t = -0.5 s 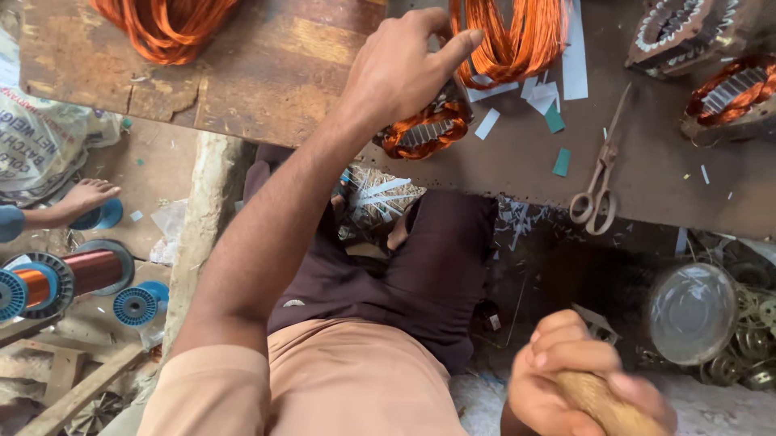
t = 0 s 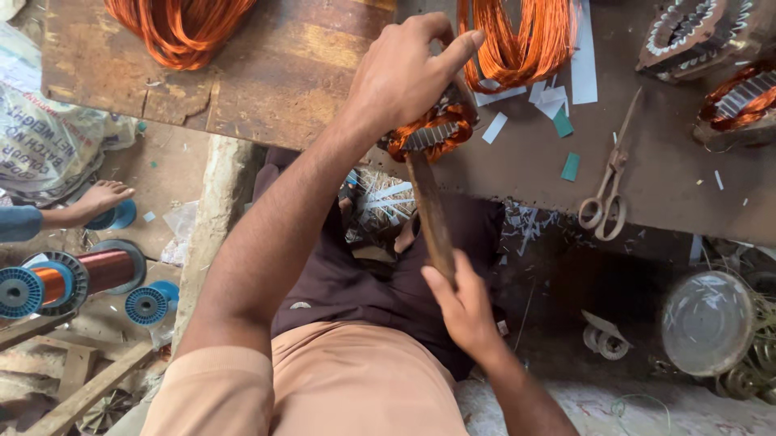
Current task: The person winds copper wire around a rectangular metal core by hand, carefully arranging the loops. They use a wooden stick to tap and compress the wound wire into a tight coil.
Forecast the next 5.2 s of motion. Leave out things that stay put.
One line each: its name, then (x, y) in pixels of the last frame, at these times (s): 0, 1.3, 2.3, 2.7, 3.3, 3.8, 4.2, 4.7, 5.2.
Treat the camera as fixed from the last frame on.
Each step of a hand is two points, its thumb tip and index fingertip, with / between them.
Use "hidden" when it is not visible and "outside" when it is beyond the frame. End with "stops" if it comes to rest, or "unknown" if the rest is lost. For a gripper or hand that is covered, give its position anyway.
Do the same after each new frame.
metal stator core with copper windings: (429, 119) (421, 145) (428, 128) (427, 128) (429, 128) (426, 127) (424, 134) (427, 131) (430, 128)
wooden stick: (432, 218) (556, 225) (653, 160) stops
left hand: (472, 42)/(444, 51) (426, 76)/(423, 68) (409, 179)/(415, 145) (409, 177)/(413, 147) (411, 181)/(415, 147) (415, 175)/(415, 151) (394, 181)/(404, 150) (413, 181)/(414, 156) (413, 185)/(411, 149)
right hand: (437, 275)/(447, 268) (525, 271)/(537, 250) (505, 182)/(526, 155) (420, 178)/(429, 150) (415, 172)/(428, 152) (424, 185)/(427, 151) (446, 175)/(430, 146) (418, 178)/(428, 159) (415, 173)/(426, 157)

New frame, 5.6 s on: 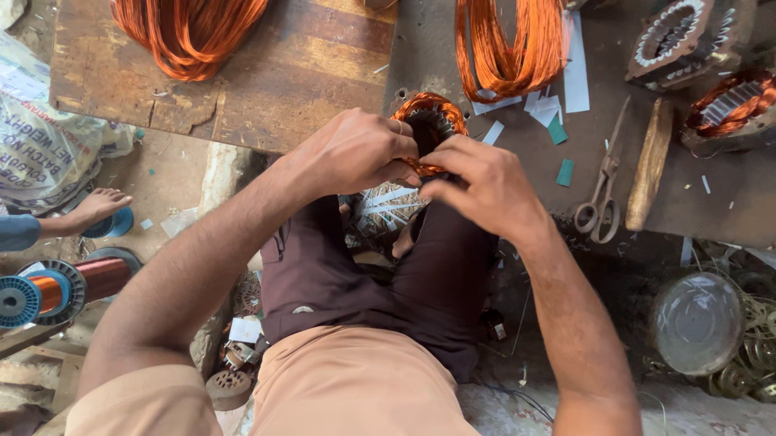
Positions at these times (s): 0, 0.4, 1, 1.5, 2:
metal stator core with copper windings: (428, 133) (424, 147) stops
left hand: (415, 183)/(409, 161) (391, 191)/(399, 160) (408, 188)/(410, 168) (410, 197)/(412, 166) (406, 197)/(408, 170)
right hand: (423, 198)/(429, 160) (441, 193)/(422, 164) (415, 186)/(425, 169) (410, 189)/(425, 178) (423, 210)/(425, 175)

